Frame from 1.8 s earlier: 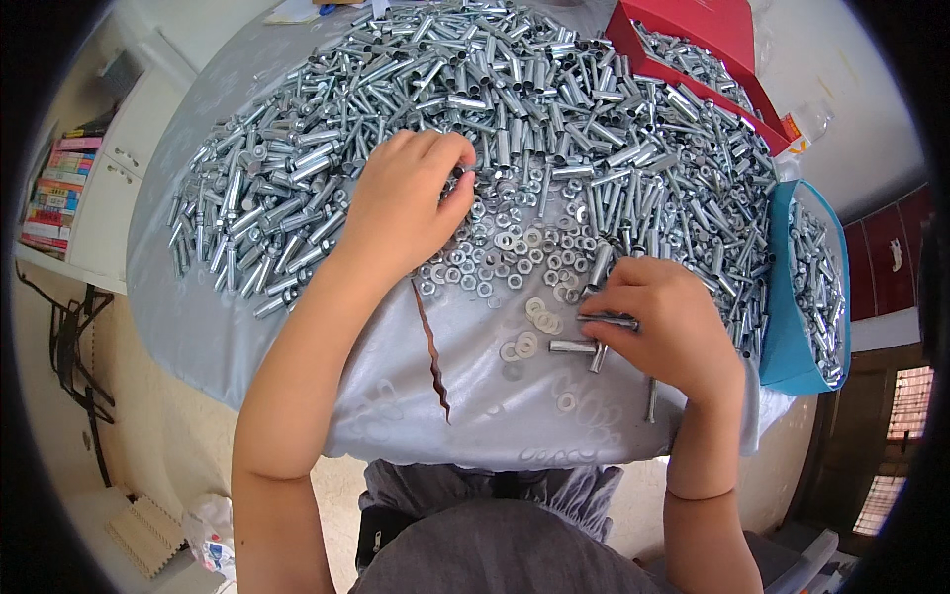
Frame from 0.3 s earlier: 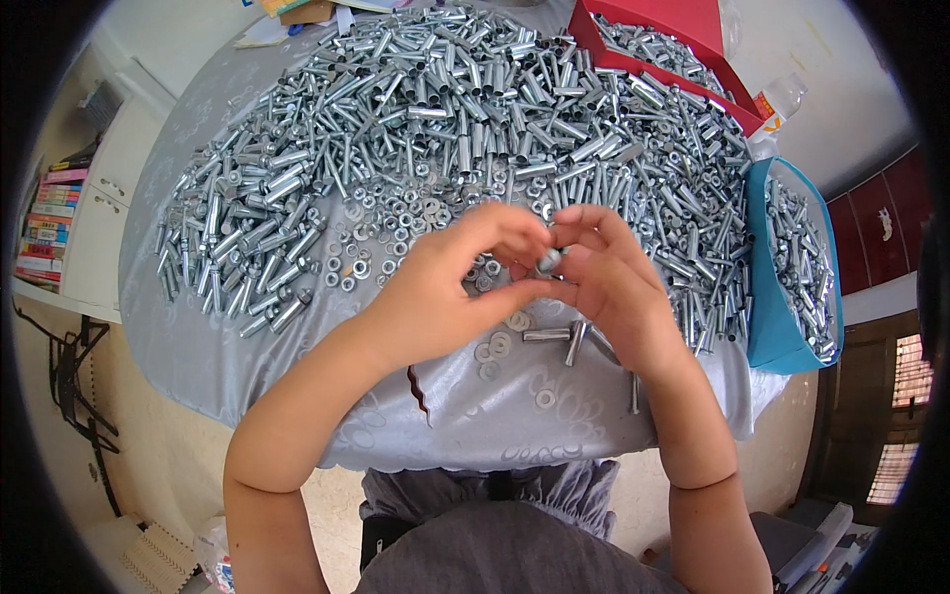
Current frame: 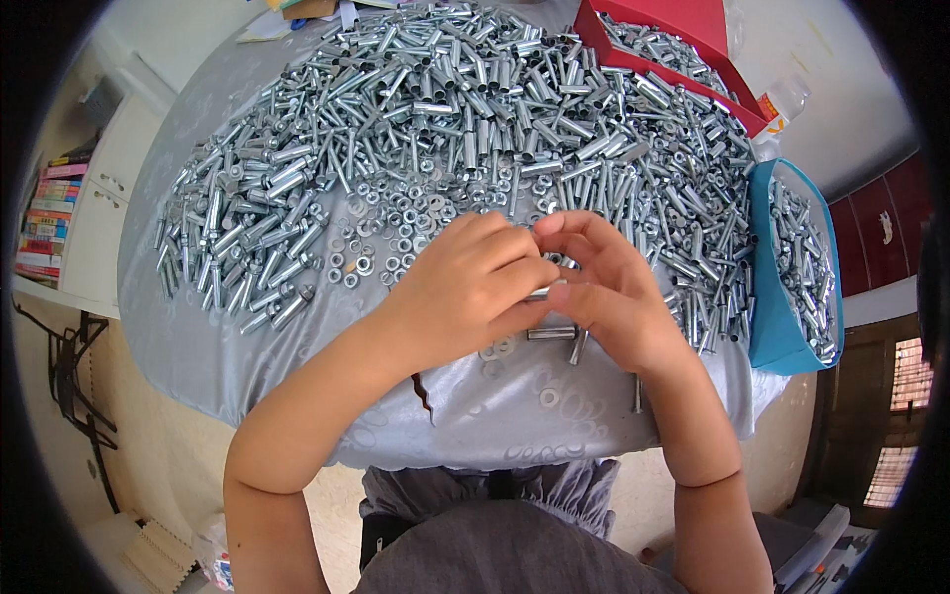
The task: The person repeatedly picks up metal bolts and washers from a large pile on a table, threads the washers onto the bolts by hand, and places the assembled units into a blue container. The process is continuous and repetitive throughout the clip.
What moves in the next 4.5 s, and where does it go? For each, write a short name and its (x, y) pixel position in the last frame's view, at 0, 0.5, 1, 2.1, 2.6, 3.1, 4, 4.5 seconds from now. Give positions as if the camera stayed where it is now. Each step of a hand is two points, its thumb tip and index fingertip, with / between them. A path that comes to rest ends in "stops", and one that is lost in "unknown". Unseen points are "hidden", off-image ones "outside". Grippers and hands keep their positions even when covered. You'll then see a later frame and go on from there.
steel bolt: (555, 287) (527, 289) (523, 282) (521, 253) (527, 271) (529, 259) (432, 168) (446, 175)
steel sleeve tube: (536, 294) (511, 294) (501, 280) (504, 253) (507, 270) (510, 258) (417, 180) (432, 188)
flat steel washer: hidden hidden hidden (549, 277) (548, 276) (546, 263) (435, 163) (449, 171)
left hand: (537, 306)/(539, 281) (535, 315)/(489, 290) (499, 239)/(457, 285) (503, 222)/(459, 273) (497, 219)/(471, 292) (503, 211)/(473, 295) (403, 133)/(393, 223) (417, 138)/(403, 227)
right hand: (553, 287)/(543, 230) (539, 283)/(553, 307) (535, 301)/(542, 297) (558, 278)/(558, 258) (558, 271)/(559, 253) (553, 274)/(554, 253) (489, 321)/(483, 287) (486, 314)/(484, 297)

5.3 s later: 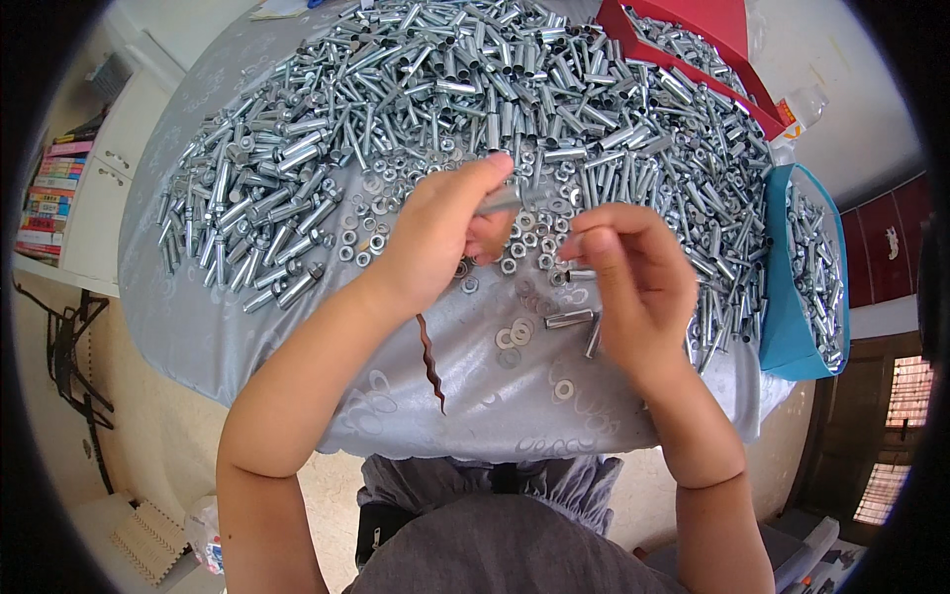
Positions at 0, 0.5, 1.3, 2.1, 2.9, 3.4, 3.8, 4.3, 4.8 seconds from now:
steel bolt: (518, 196) (549, 243) (546, 243) (494, 165) (544, 232) (547, 240) hidden hidden hidden
steel sleeve tube: (500, 199) (533, 243) (530, 241) (478, 174) (530, 232) (533, 240) (549, 266) stops
flat steel washer: (522, 195) (553, 243) (549, 243) (498, 164) (549, 232) (552, 240) (563, 269) stops
small spring washer: (563, 252) (577, 246) (557, 244) (501, 162) (553, 232) (556, 240) (566, 269) stops
steel hex nut: hidden hidden hidden (506, 271) (574, 233) (575, 240) (577, 273) (580, 271) (573, 268)
left hand: (491, 153)/(458, 235) (532, 193)/(491, 271) (532, 193)/(495, 270) (473, 137)/(434, 211) (526, 185)/(496, 265) (531, 191)/(491, 275) (553, 224)/(494, 270) (551, 224)/(498, 277) (545, 220)/(492, 277)
right hand: (575, 245)/(569, 228) (585, 244)/(579, 228) (558, 265)/(563, 220) (522, 286)/(521, 264) (569, 249)/(579, 218) (568, 257)/(580, 231) (574, 261)/(568, 287) (563, 277)/(556, 287) (558, 286)/(554, 288)

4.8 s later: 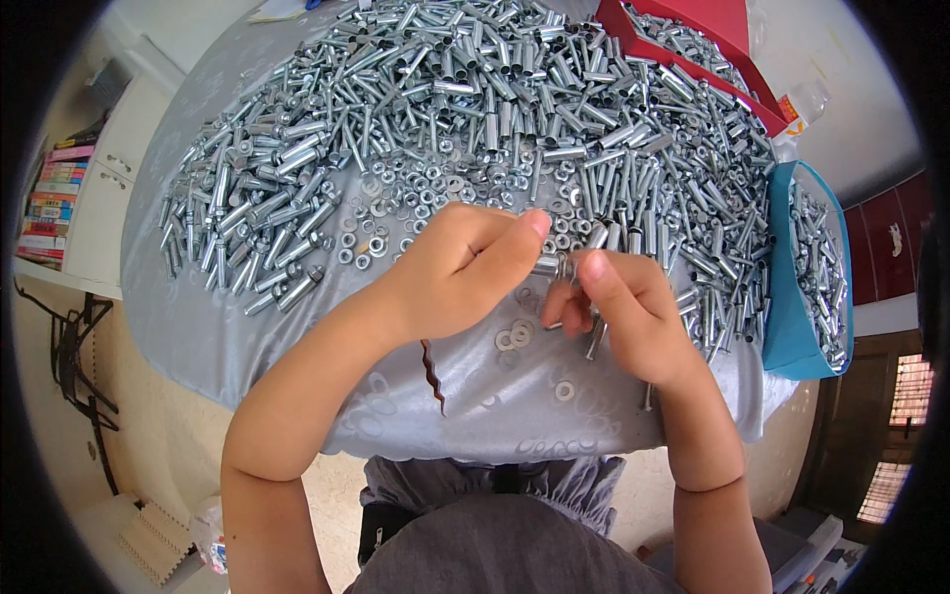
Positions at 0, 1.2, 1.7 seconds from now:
right hand: (557, 287)/(553, 290) (562, 289)/(569, 257) (557, 292)/(558, 259)

